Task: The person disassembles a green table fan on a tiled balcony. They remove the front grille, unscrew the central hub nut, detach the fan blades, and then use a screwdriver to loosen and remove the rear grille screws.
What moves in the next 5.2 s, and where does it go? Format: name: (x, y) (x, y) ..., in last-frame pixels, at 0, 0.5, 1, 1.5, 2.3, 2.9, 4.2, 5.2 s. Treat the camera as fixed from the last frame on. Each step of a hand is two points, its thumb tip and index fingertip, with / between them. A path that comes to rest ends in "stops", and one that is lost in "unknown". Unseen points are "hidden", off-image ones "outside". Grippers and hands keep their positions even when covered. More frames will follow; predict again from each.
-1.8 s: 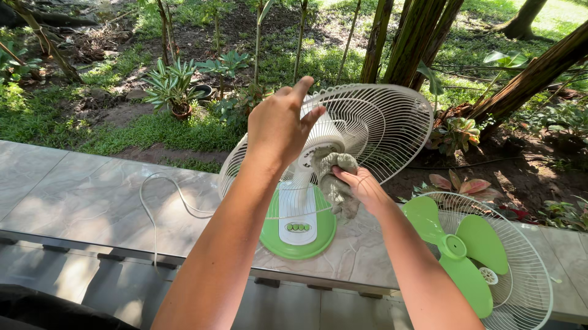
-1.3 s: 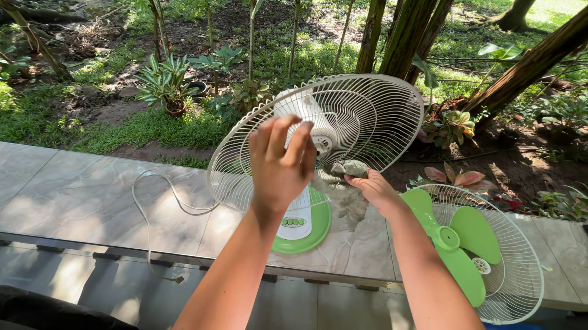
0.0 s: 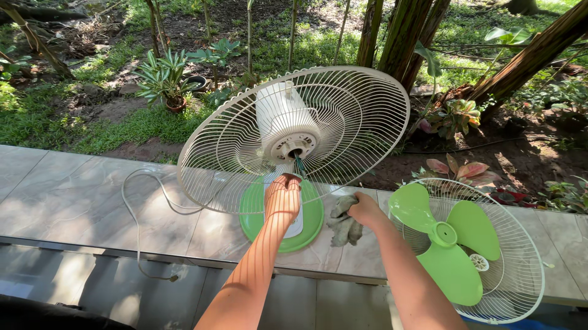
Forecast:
grey-green cleaning cloth: (345, 221) (339, 242) stops
green and white table fan with rear grille: (292, 149) (292, 150) (292, 147) (291, 148) (293, 147) (291, 146) (293, 154) (306, 147)
left hand: (295, 181)/(299, 180) (286, 156)/(284, 168) (289, 147)/(296, 169) (292, 150)/(294, 152) (294, 150)/(295, 168) (293, 148)/(298, 167) (287, 154)/(280, 162) (318, 137)/(297, 152)
right hand: (349, 211)/(350, 199) (324, 167)/(329, 168) (298, 144)/(310, 151) (298, 147)/(309, 144) (302, 153)/(305, 151) (293, 149)/(299, 151) (322, 171)/(323, 157) (344, 157)/(341, 137)

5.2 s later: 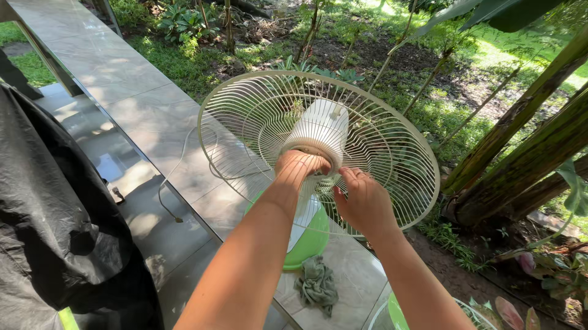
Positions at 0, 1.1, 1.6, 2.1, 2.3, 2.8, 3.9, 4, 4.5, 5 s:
left hand: (328, 159)/(306, 163) (331, 165)/(303, 160) (306, 154)/(299, 170) (306, 157)/(302, 178) (304, 157)/(303, 167) (307, 163)/(311, 171) (302, 156)/(306, 175) (301, 158)/(305, 179) (284, 158)/(293, 169) (289, 154)/(288, 166)
right hand: (335, 188)/(342, 169) (331, 186)/(332, 154) (337, 166)/(312, 176) (313, 161)/(314, 171) (308, 159)/(318, 168) (306, 155)/(317, 160) (304, 159)/(316, 168) (304, 160)/(318, 168) (310, 154)/(299, 170) (309, 149)/(297, 165)

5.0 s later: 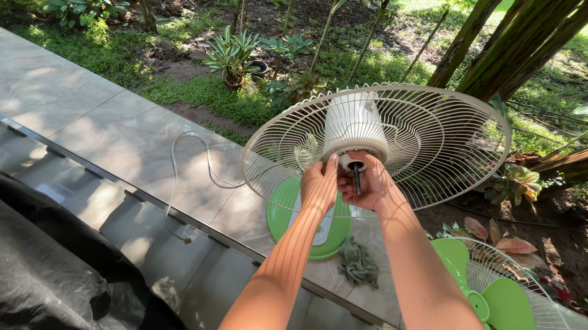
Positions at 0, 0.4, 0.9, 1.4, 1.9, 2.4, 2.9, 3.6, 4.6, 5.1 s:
green and white table fan with rear grille: (352, 158) (355, 159) (352, 158) (353, 159) (367, 156) (366, 156) (373, 156) (372, 156) (360, 161) (358, 160)
left hand: (333, 162)/(330, 173) (348, 152)/(347, 165) (346, 154)/(336, 169) (330, 162)/(335, 166) (360, 177)/(364, 185) (366, 181)/(367, 187) (374, 182)/(376, 189) (374, 183)/(376, 189) (343, 158)/(334, 180) (346, 159)/(336, 184)
right hand: (352, 152)/(343, 172) (359, 158)/(356, 179) (372, 173)/(376, 156) (385, 174)/(372, 159) (360, 168)/(356, 155) (363, 162)/(355, 156) (367, 165)/(358, 158) (376, 172)/(362, 157) (383, 163)/(367, 169) (368, 160)/(364, 176)

